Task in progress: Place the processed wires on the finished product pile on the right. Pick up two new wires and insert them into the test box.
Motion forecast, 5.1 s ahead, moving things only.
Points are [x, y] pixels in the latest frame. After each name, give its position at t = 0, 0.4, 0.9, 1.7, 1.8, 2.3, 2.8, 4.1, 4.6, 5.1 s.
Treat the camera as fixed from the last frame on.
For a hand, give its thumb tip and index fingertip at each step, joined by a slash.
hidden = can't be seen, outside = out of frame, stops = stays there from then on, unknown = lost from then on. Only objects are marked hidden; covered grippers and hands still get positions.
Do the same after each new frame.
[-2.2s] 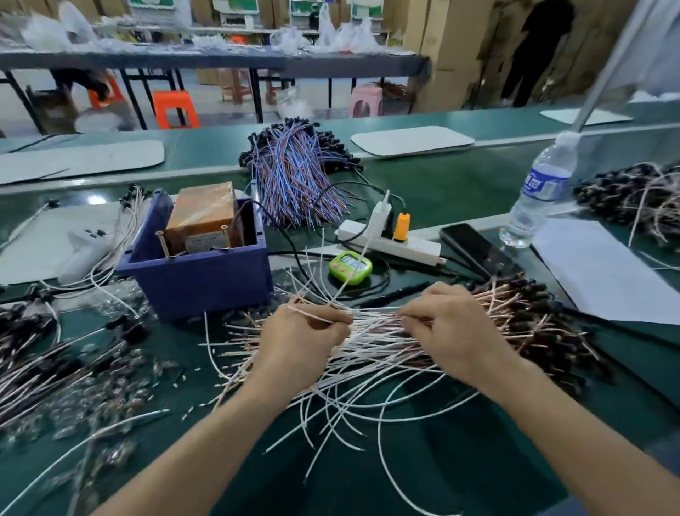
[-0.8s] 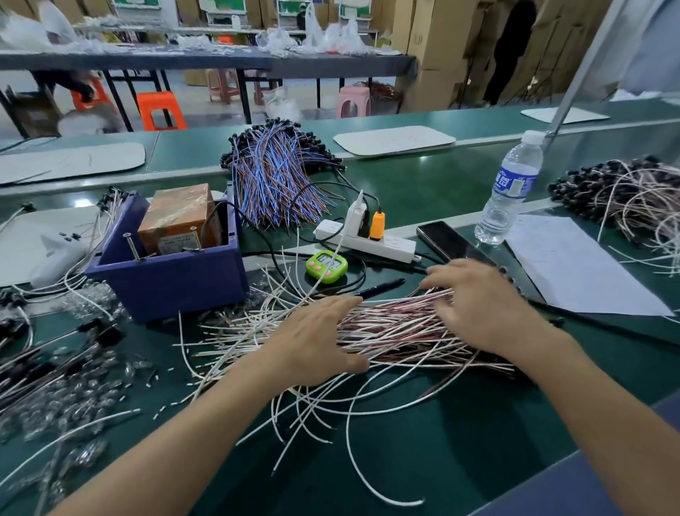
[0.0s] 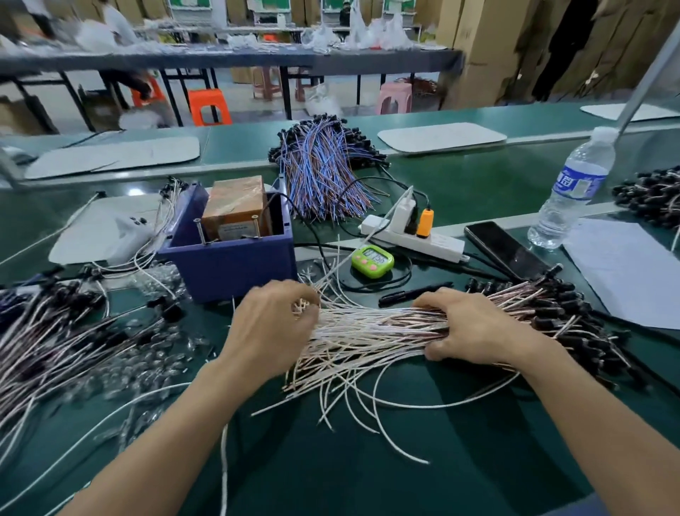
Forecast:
white and brown wire pair with black socket: hidden hidden hidden [58, 325] [48, 315] [103, 329] [253, 319] [121, 310] [175, 335] [197, 338]
left hand: [316, 302]/[319, 300] [200, 316]/[216, 310] [77, 345]/[85, 341] [56, 332]/[68, 320] [38, 336]/[44, 323] outside [165, 327]/[168, 324] [102, 349]/[107, 328] [161, 333]/[163, 306] [147, 302]/[172, 297]
right hand: [420, 351]/[408, 300] [285, 328]/[265, 298] [159, 316]/[132, 322] [81, 310]/[80, 318] [77, 291]/[76, 305] [209, 312]/[193, 323] [334, 312]/[316, 317] [160, 324]/[128, 288] [171, 279]/[139, 282] [225, 318]/[205, 318]

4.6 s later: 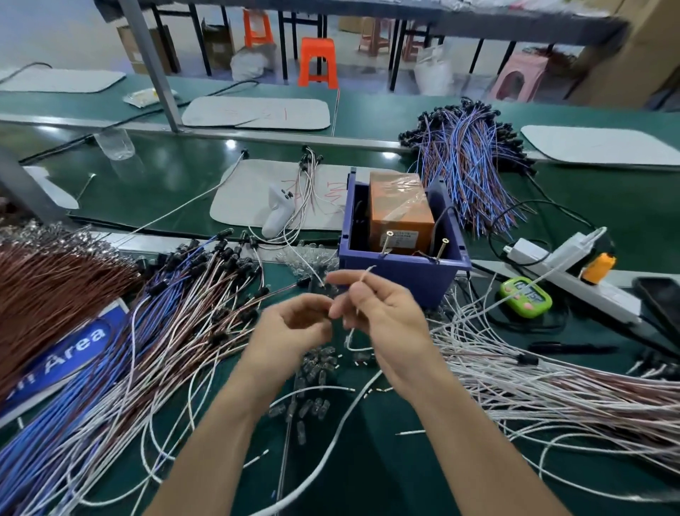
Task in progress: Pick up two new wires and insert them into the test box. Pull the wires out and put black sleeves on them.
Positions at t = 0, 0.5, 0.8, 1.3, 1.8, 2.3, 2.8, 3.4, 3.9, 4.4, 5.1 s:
white and brown wire pair with black socket: [351, 343] [362, 346] [362, 359] [374, 344] [388, 351] [401, 340] [404, 332] [397, 376] [361, 315] [453, 325] [505, 344]
left hand: [333, 333]/[341, 310] [326, 301]/[343, 299] [341, 334]/[353, 282] [321, 294]/[345, 288] [352, 309]/[364, 296] [366, 267]/[379, 269] [351, 263]/[359, 276] [371, 275]/[371, 276] [291, 250]/[303, 250] [394, 337]/[414, 325] [412, 331]/[407, 327]
right hand: [352, 286]/[328, 284] [387, 331]/[368, 327] [408, 351]/[402, 350] [417, 341]/[411, 344] [447, 316]/[447, 319] [470, 261]/[470, 266] [473, 258]/[478, 268] [429, 293]/[433, 295] [407, 352]/[424, 367] [557, 230]/[527, 263] [418, 328]/[411, 337]

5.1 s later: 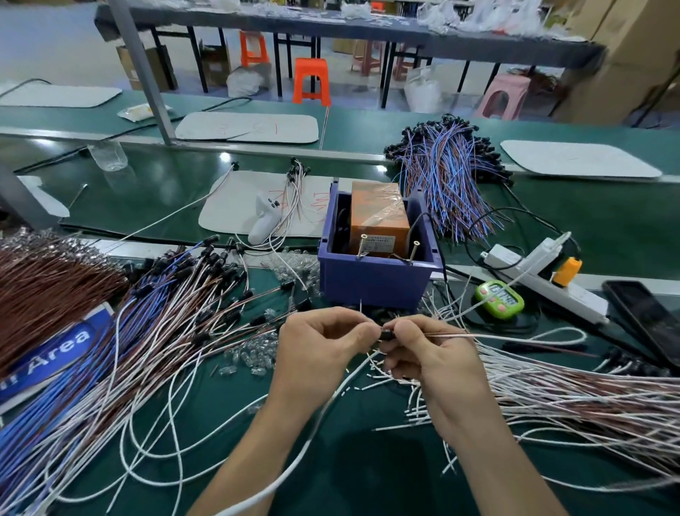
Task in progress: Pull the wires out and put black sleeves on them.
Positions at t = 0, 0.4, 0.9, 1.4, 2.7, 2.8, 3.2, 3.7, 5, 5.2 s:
left hand: [383, 326]/[378, 323] [392, 317]/[373, 345] [383, 322]/[370, 349] [378, 319]/[362, 350] [382, 321]/[363, 353] [381, 315]/[362, 350] [383, 311]/[369, 349] [400, 305]/[398, 356] [368, 299]/[346, 344] [363, 299]/[352, 320]
right hand: [389, 324]/[382, 332] [390, 334]/[383, 338] [390, 339]/[384, 340] [390, 336]/[387, 339] [397, 345]/[399, 345] [397, 342]/[400, 340] [399, 336]/[398, 336] [394, 333]/[391, 340] [405, 336]/[403, 333] [395, 345]/[392, 342]

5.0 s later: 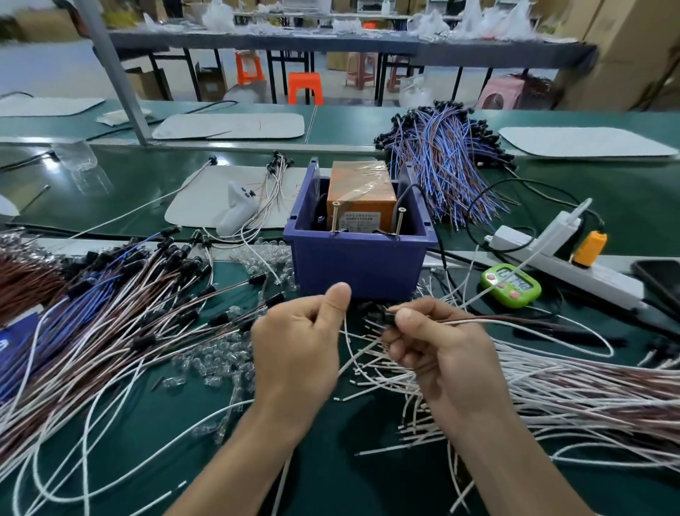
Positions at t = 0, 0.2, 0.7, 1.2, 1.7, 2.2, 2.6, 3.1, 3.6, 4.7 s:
white and brown wire pair with black socket: [478, 320] [474, 318] [479, 315] [486, 313] [462, 317] [459, 321] [470, 316] [481, 310] [480, 326] [470, 313]
small clear bulb: hidden hidden hidden hidden hidden hidden hidden [374, 299] [391, 312] [376, 322]
left hand: [343, 281]/[318, 339] [341, 284]/[328, 311] [331, 308]/[342, 293] [315, 312]/[338, 304] [275, 317]/[285, 307] [279, 314]/[272, 311] [323, 284]/[326, 278] [379, 305]/[376, 286] [398, 324]/[396, 298] [387, 332]/[381, 311]
right hand: [392, 325]/[388, 321] [378, 336]/[374, 332] [381, 331]/[385, 326] [408, 321]/[400, 315] [385, 329]/[380, 312] [380, 335]/[377, 314] [388, 327]/[387, 306] [410, 317]/[404, 291] [408, 323]/[401, 298] [377, 339]/[385, 322]

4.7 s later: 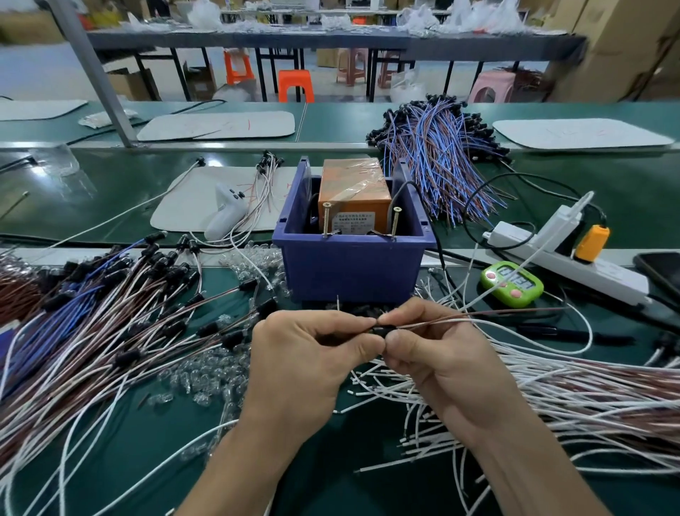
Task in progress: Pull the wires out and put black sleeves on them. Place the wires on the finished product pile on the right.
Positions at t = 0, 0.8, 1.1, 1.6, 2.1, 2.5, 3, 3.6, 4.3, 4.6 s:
white and brown wire pair with black socket: [473, 319] [478, 319] [408, 298] [390, 452] [368, 471] [410, 393] [419, 436] [403, 427] [384, 398] [377, 391]
left hand: [385, 340]/[378, 319] [376, 331]/[375, 329] [264, 292]/[268, 315] [287, 305]/[285, 316] [378, 329]/[379, 340] [370, 376]/[395, 363] [386, 389]/[359, 407] [384, 418]/[381, 396] [329, 312]/[336, 321] [308, 290]/[321, 291]
right hand: [374, 349]/[382, 330] [380, 333]/[374, 328] [545, 266]/[524, 254] [427, 327]/[435, 396] [369, 365]/[377, 387] [481, 260]/[461, 280] [511, 251]/[509, 265] [478, 277]/[446, 283] [472, 280]/[446, 288] [469, 282]/[441, 285]

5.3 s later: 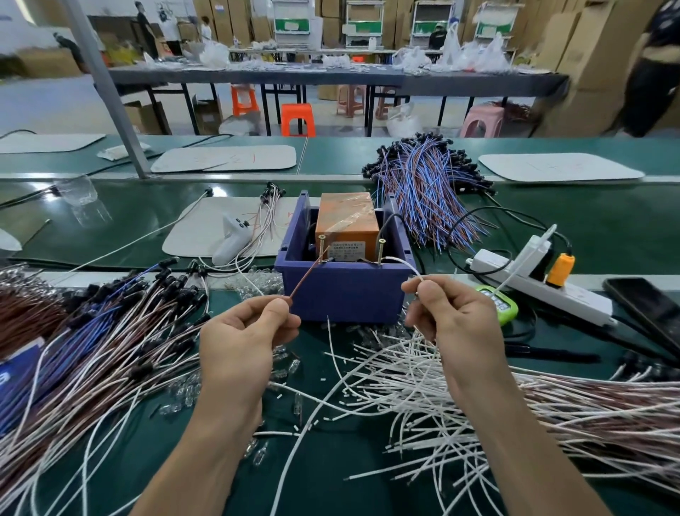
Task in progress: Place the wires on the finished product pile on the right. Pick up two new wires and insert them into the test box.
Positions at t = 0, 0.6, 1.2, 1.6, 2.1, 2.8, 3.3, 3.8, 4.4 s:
white and brown wire pair with black socket: [345, 411] [347, 412] [345, 408] [370, 440] [366, 374] [382, 371] [487, 307] [629, 358] [583, 382]
left hand: [281, 304]/[291, 306] [275, 302]/[282, 303] [311, 318]/[316, 311] [364, 367]/[379, 358] [319, 387]/[340, 378] [345, 362]/[363, 357] [465, 319]/[498, 312] [507, 321]/[510, 332] [471, 370]/[485, 356]
right hand: [421, 282]/[401, 290] [415, 278]/[398, 286] [423, 293]/[409, 307] [392, 362]/[384, 341] [432, 336]/[429, 323] [343, 364]/[319, 316] [532, 231]/[526, 229] outside outside

